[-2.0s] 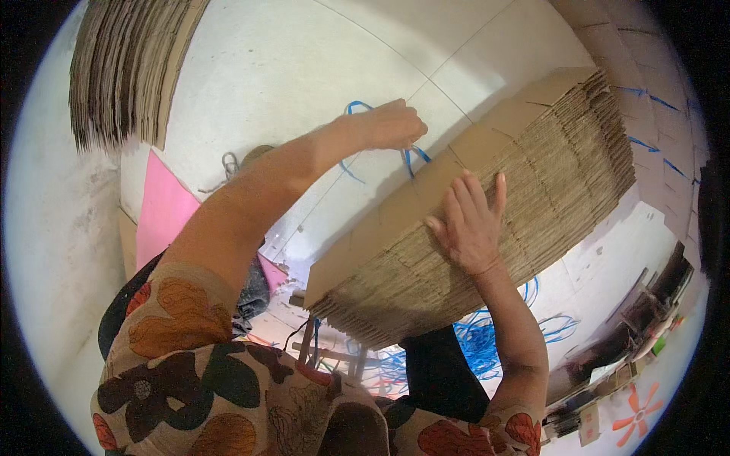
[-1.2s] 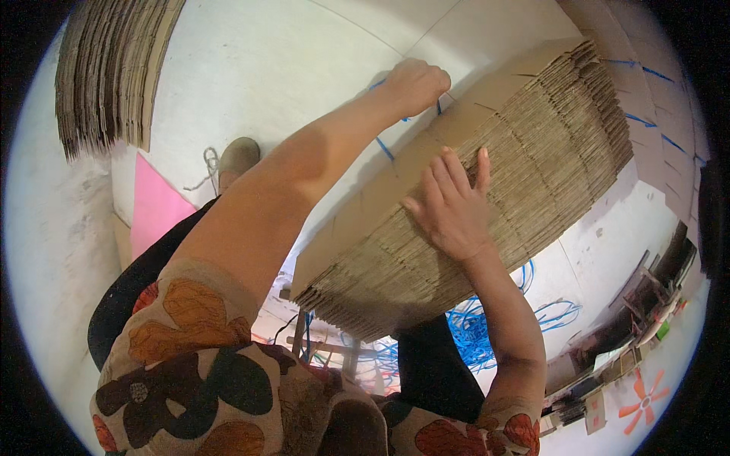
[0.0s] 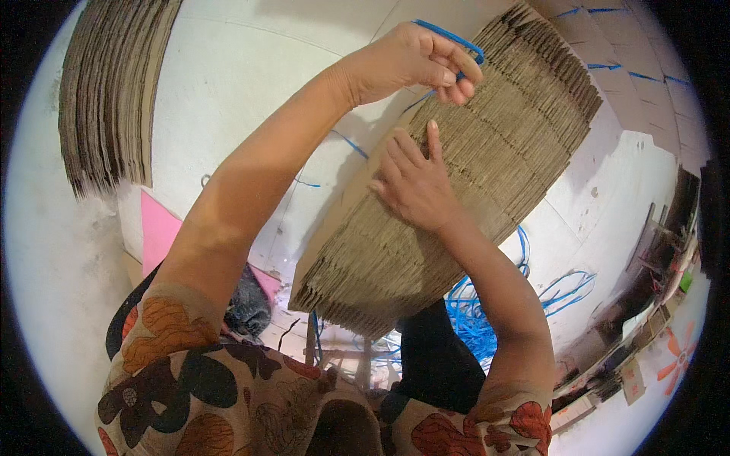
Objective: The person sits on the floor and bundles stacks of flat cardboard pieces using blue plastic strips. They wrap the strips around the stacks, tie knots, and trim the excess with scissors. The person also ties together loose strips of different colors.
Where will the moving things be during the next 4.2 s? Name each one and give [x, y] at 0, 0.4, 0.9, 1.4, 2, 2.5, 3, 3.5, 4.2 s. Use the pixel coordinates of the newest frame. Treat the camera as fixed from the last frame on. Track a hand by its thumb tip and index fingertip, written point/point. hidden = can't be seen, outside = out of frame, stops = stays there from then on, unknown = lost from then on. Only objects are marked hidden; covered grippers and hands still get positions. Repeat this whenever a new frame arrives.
blue plastic strip: [459, 57] [552, 195] [475, 147] [460, 145] [456, 143] [488, 167] [496, 172] [505, 192] [511, 187]
left hand: [466, 76]/[471, 84] [554, 203]/[550, 186] [540, 201]/[543, 198] [517, 192]/[522, 191] [512, 188]/[522, 191] [509, 209]/[511, 204] [531, 197]/[539, 193] [527, 199]/[518, 200] [538, 186]/[523, 184]
right hand: [377, 185]/[387, 155] [374, 181]/[372, 154] [512, 237]/[529, 224] [485, 206]/[491, 204] [517, 185]/[515, 184] [575, 233]/[578, 227] [526, 246]/[523, 232] [519, 214]/[520, 194] [533, 198]/[526, 206]

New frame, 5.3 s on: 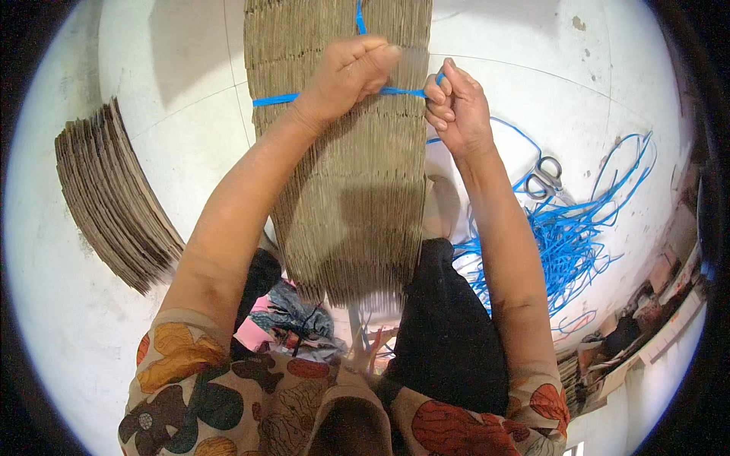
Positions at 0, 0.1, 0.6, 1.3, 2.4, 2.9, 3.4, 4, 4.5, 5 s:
stack of flat cardboard pieces: [342, 128] [342, 128] [342, 128] [342, 128] [342, 128] [340, 134] [334, 102] stops
blue plastic strip: [388, 91] [386, 92] [408, 93] [406, 98] [416, 82] [330, 31] stops
blue plastic strip: [433, 140] [433, 140] [433, 140] [433, 140] [433, 140] [433, 140] [433, 140] [235, 145] [208, 150] [300, 89]
left hand: [395, 53]/[376, 80] [390, 46]/[374, 77] [518, 86]/[483, 76] [423, 81]/[431, 66] [397, 78]/[390, 68] [276, 181]/[293, 173] [258, 145]/[243, 130] [205, 155]/[224, 140] [187, 152]/[198, 138] [254, 133]/[263, 125]
right hand: [450, 65]/[452, 90] [446, 61]/[452, 89] [443, 85]/[436, 80] [437, 97]/[432, 90] [462, 67]/[455, 82] [403, 162]/[422, 121] [320, 205]/[285, 166] [291, 230]/[254, 198] [291, 199]/[265, 171] [291, 200]/[269, 177]

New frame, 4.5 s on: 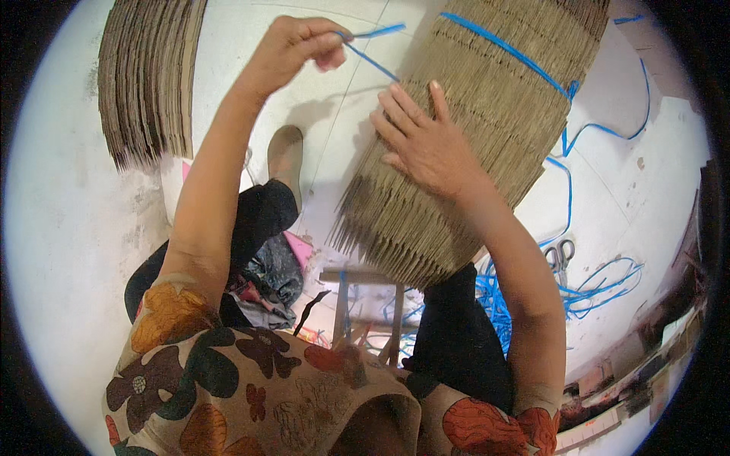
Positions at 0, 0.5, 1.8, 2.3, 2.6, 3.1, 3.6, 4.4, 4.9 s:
blue plastic strip: [367, 57] [482, 75] [455, 107] [517, 138] [522, 139] [550, 178] [544, 164] [540, 152] [540, 148]
left hand: [338, 40]/[349, 38] [462, 85]/[462, 85] [522, 158]/[533, 159] [533, 172]/[539, 174] [549, 156]/[556, 150] [535, 159]/[530, 161] [506, 136]/[494, 129] [535, 121]/[510, 126] [533, 125]/[508, 134]
right hand: [387, 156]/[380, 115] [385, 157]/[379, 123] [534, 165]/[534, 160] [607, 197]/[608, 181] [583, 201]/[576, 194] [530, 175]/[523, 159] [537, 166]/[532, 173] [541, 143]/[539, 151] [551, 168]/[542, 180]

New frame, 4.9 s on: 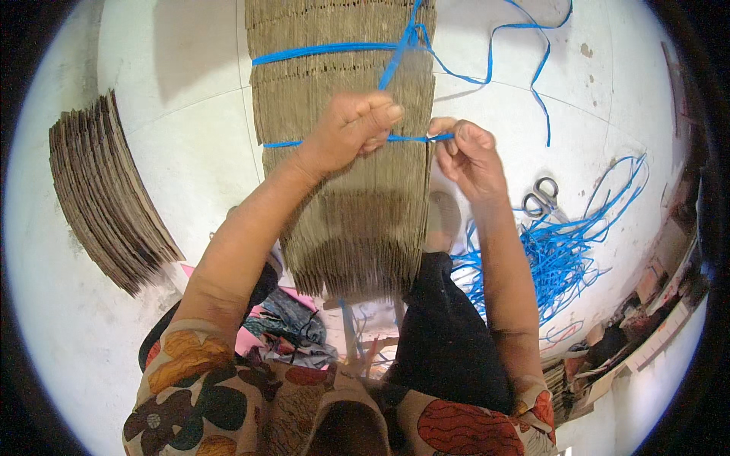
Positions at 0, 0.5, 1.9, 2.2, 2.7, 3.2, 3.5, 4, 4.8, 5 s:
blue plastic strip: [401, 138] [311, 146] [426, 143] [429, 144] [410, 145] [364, 150] [358, 142] [332, 142] [427, 144] [422, 142]
black-handled scissors: [547, 203] [547, 203] [547, 203] [547, 203] [547, 203] [549, 199] [549, 194] [544, 196] [449, 191] [448, 190]
left hand: [395, 109]/[377, 134] [454, 149]/[434, 150] [408, 130]/[417, 119] [411, 135]/[404, 128] [388, 128]/[386, 115] [432, 210]/[452, 176] [444, 183]/[461, 165] [468, 128]/[454, 130] [524, 114]/[507, 122] [521, 126]/[504, 125]
right hand: [460, 130]/[457, 148] [433, 105]/[435, 121] [418, 131]/[425, 122] [420, 135]/[422, 141] [442, 122]/[445, 148] [533, 190]/[540, 194] [525, 194]/[532, 203] [531, 199]/[543, 186] [419, 191]/[438, 173] [422, 188]/[437, 174]

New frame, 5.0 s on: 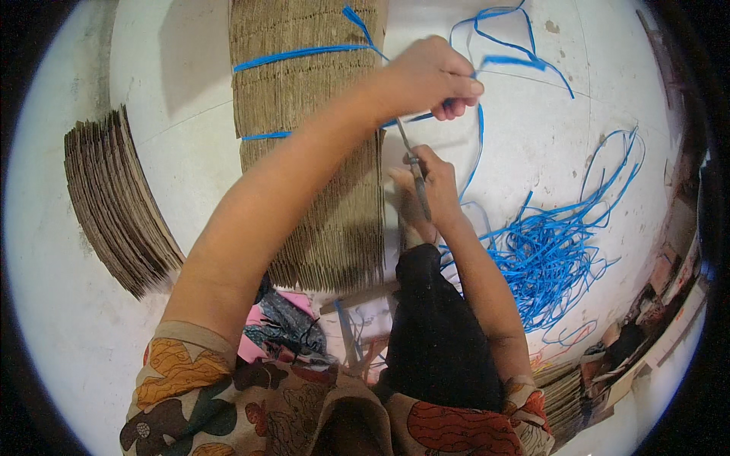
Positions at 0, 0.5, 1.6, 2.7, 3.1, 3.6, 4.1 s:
stack of flat cardboard pieces: [308, 114] [308, 114] [308, 114] [298, 46] hidden hidden hidden
blue plastic strip: [308, 51] [308, 51] [308, 51] outside hidden hidden hidden
blue plastic strip: [386, 123] [343, 129] [343, 129] [326, 313] hidden hidden hidden
black-handled scissors: [415, 166] [438, 166] [438, 116] [454, 124] [459, 127] stops
left hand: [477, 95]/[462, 99] [441, 52]/[434, 50] [534, 235]/[548, 208] [139, 273]/[138, 21] unknown
right hand: [395, 171]/[412, 161] [418, 169]/[434, 160] [444, 138]/[456, 120] [552, 220]/[501, 169] unknown

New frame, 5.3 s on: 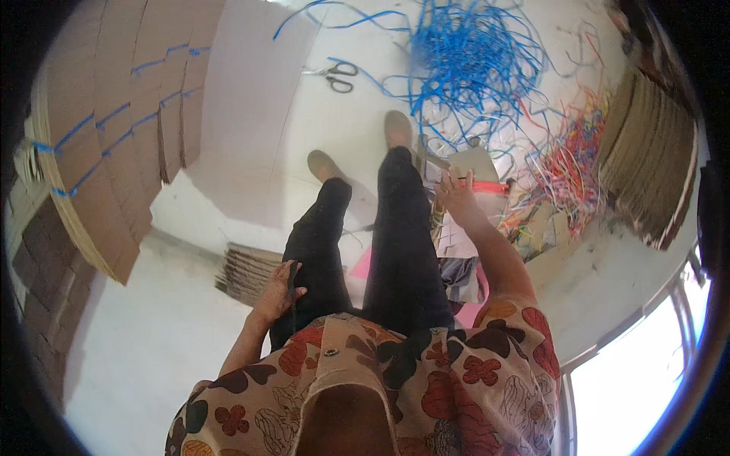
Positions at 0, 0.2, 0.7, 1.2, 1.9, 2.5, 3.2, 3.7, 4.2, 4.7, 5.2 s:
small wooden stool: [470, 188] [465, 182] [477, 192] [429, 205] [496, 198] stops
red plastic strip: [529, 116] [529, 116] [529, 116] [529, 116] [529, 116] [520, 103] [539, 137] [426, 43] [352, 22] [389, 29] [381, 221]
blue plastic strip offcut: [325, 6] [325, 6] [325, 6] [325, 6] [325, 6] [325, 6] [325, 6] [325, 6] [321, 3] outside [325, 184]
left hand: [306, 292]/[296, 265] [335, 300]/[323, 274] [344, 289]/[331, 264] [322, 266]/[316, 246] [313, 255]/[303, 246] [319, 292]/[301, 286] [318, 277]/[311, 272] [321, 284]/[315, 281] [321, 280]/[315, 277] [326, 278]/[318, 276] [336, 225]/[335, 188]
right hand: [445, 199]/[439, 186] [446, 197]/[444, 192] [459, 208]/[458, 195] [480, 170]/[482, 163] [508, 157]/[511, 148] [511, 108]/[511, 104] [528, 116]/[525, 112] [419, 35]/[421, 36] [359, 18]/[357, 13] outside/[362, 1] [354, 187]/[352, 183]

